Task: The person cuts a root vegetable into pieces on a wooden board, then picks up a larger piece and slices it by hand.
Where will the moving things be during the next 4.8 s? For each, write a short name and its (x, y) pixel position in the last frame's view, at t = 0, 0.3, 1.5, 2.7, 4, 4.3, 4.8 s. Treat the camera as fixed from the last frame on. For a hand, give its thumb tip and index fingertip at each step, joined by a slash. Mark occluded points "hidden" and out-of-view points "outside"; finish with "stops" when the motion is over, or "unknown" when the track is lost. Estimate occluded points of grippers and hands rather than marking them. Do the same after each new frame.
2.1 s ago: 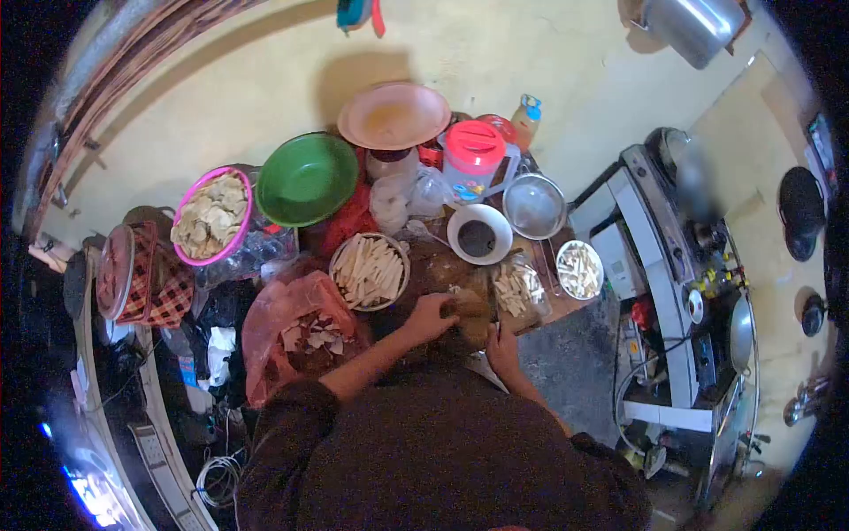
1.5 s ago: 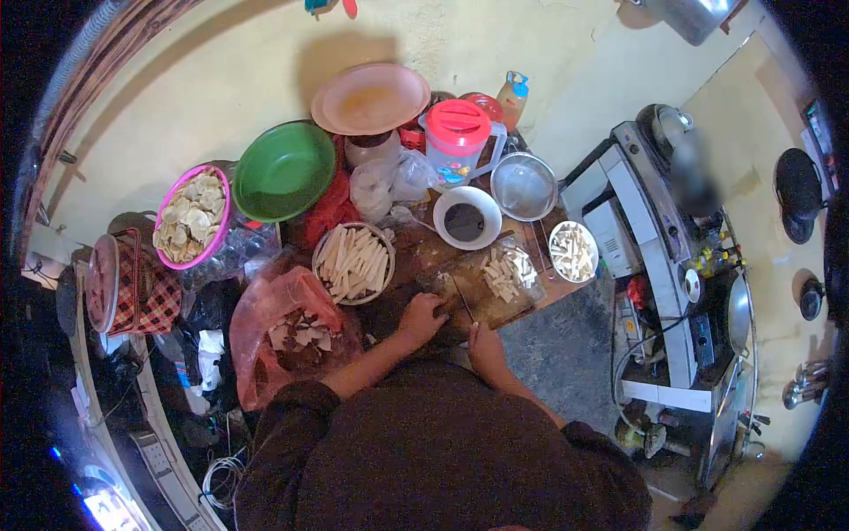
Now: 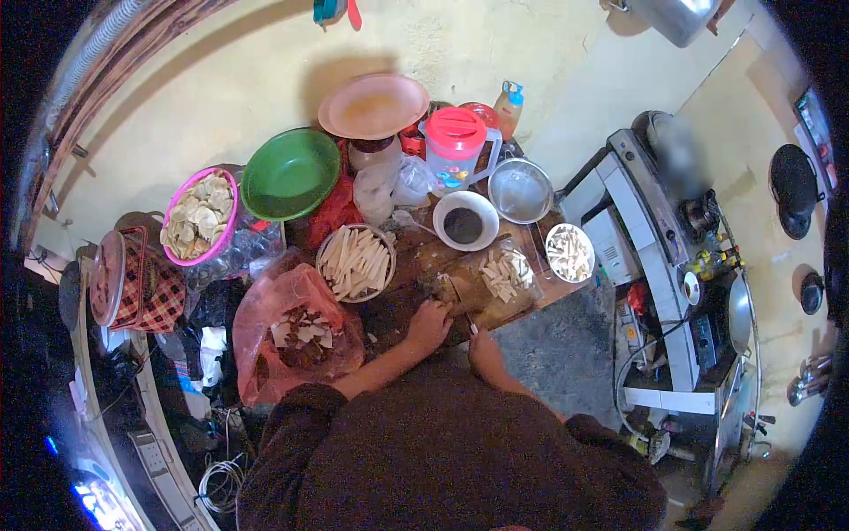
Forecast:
left hand: (448, 322)/(449, 304) (446, 323)/(448, 305) (441, 315)/(440, 300) (443, 310)/(440, 295) (443, 310)/(436, 299) (442, 310)/(437, 301) (475, 253)/(469, 252)
right hand: (473, 338)/(481, 336) (474, 335)/(482, 335) (475, 331)/(482, 337) (473, 332)/(483, 332) (465, 324)/(476, 328) stops

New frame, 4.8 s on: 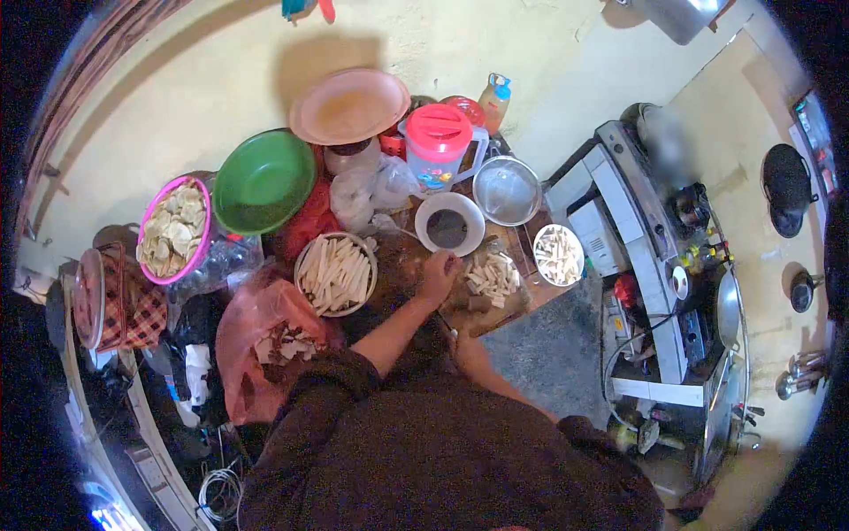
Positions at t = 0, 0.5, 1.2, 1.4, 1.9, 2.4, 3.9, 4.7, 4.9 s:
kitchen knife: (444, 323) (444, 324) (452, 319) (494, 309) (491, 286) (484, 275) (457, 321) (452, 317) (471, 311)
large cassava piece: hidden hidden hidden hidden hidden (457, 303) (440, 315) (439, 315) (431, 309)
left hand: (461, 261)/(454, 260) (460, 267)/(454, 267) (445, 286)/(438, 276) (434, 309)/(428, 286) (454, 303)/(460, 287) (410, 266)/(412, 251) (436, 322)/(439, 306) (436, 322)/(437, 308) (432, 314)/(431, 297)
right hand: (452, 336)/(462, 338) (450, 336)/(461, 336) (466, 341)/(470, 336) (481, 329)/(490, 319) (481, 312)/(486, 296) (465, 311)/(476, 303) (467, 338)/(473, 339) (460, 334)/(467, 336) (466, 332)/(473, 332)

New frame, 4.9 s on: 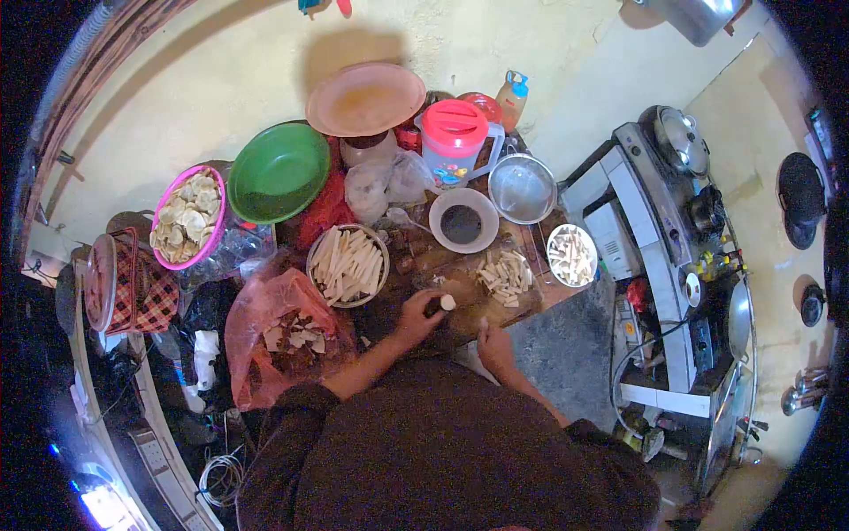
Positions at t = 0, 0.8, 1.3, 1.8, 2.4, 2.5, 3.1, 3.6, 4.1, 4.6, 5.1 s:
kitchen knife: (482, 308) (476, 265) (280, 310) (261, 353) (248, 356) (249, 355) (217, 312) (212, 368) (217, 359) (217, 334) (207, 341)
large cassava piece: (442, 304) (382, 306) (260, 342) (235, 335) (221, 352) (220, 353) (213, 357) (213, 363) (213, 364) (218, 359) (216, 350)
left hand: (442, 309)/(442, 292) (379, 315)/(381, 300) (259, 353)/(258, 341) (227, 350)/(237, 334) (230, 367)/(219, 348) (228, 368)/(216, 349) (215, 372)/(199, 346) (220, 381)/(202, 356) (218, 380)/(200, 352) (223, 373)/(206, 345) (219, 366)/(204, 337)
right hand: (476, 329)/(483, 330) (485, 290)/(492, 289) (307, 330)/(305, 309) (284, 324)/(301, 328) (274, 337)/(295, 345) (274, 336)/(296, 343) (252, 341)/(270, 342) (239, 380)/(227, 334) (249, 378)/(236, 345) (251, 361)/(246, 351) (240, 365)/(231, 340)

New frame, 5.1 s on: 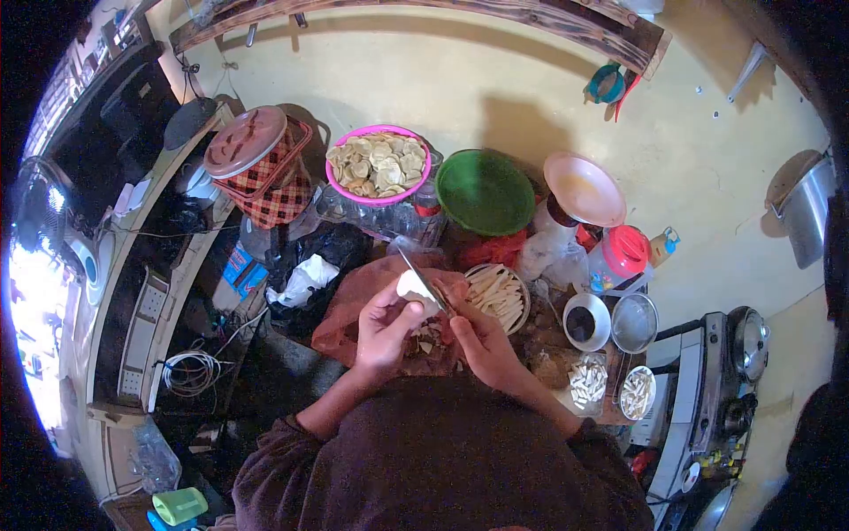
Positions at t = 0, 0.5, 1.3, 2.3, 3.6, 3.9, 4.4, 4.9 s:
large cassava piece: (417, 292) (414, 300) (420, 302) (426, 306) (422, 306) (421, 309) (418, 299) (415, 299)
right hand: (455, 319)/(443, 294) (447, 333)/(440, 295) (452, 331)/(447, 290) (464, 319)/(454, 332) (448, 329)/(438, 306) (457, 319)/(446, 336) (454, 326)/(441, 307) (456, 330)/(452, 290)

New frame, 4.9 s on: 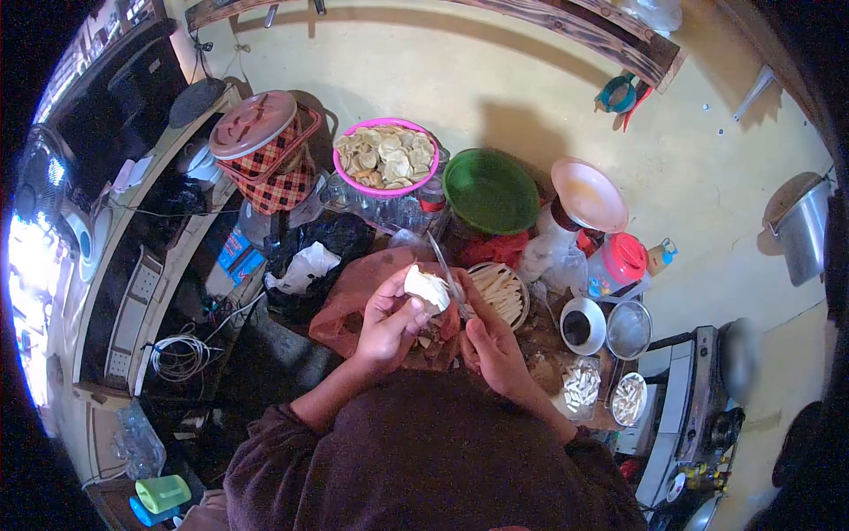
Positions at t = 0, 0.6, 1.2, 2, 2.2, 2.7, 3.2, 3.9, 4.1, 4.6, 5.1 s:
kitchen knife: (447, 272) (436, 272) (439, 273) (429, 277) (436, 267) (426, 284) (429, 273) (428, 281) (429, 275) (439, 272) (427, 286)
left hand: (420, 302)/(421, 267) (422, 307)/(422, 276) (419, 297)/(425, 275) (432, 305)/(429, 275) (431, 304)/(428, 274) (422, 304)/(426, 275) (438, 313)/(434, 280) (438, 313)/(433, 285) (441, 315)/(435, 282) (419, 301)/(425, 274) (413, 298)/(415, 269)
right hand: (468, 321)/(464, 282) (452, 314)/(446, 286) (462, 303)/(449, 318) (446, 316)/(441, 291) (452, 306)/(440, 305) (449, 318)/(440, 311) (452, 308)/(445, 303) (452, 319)/(451, 289) (452, 316)/(445, 295) (463, 305)/(445, 297) (450, 324)/(458, 278)

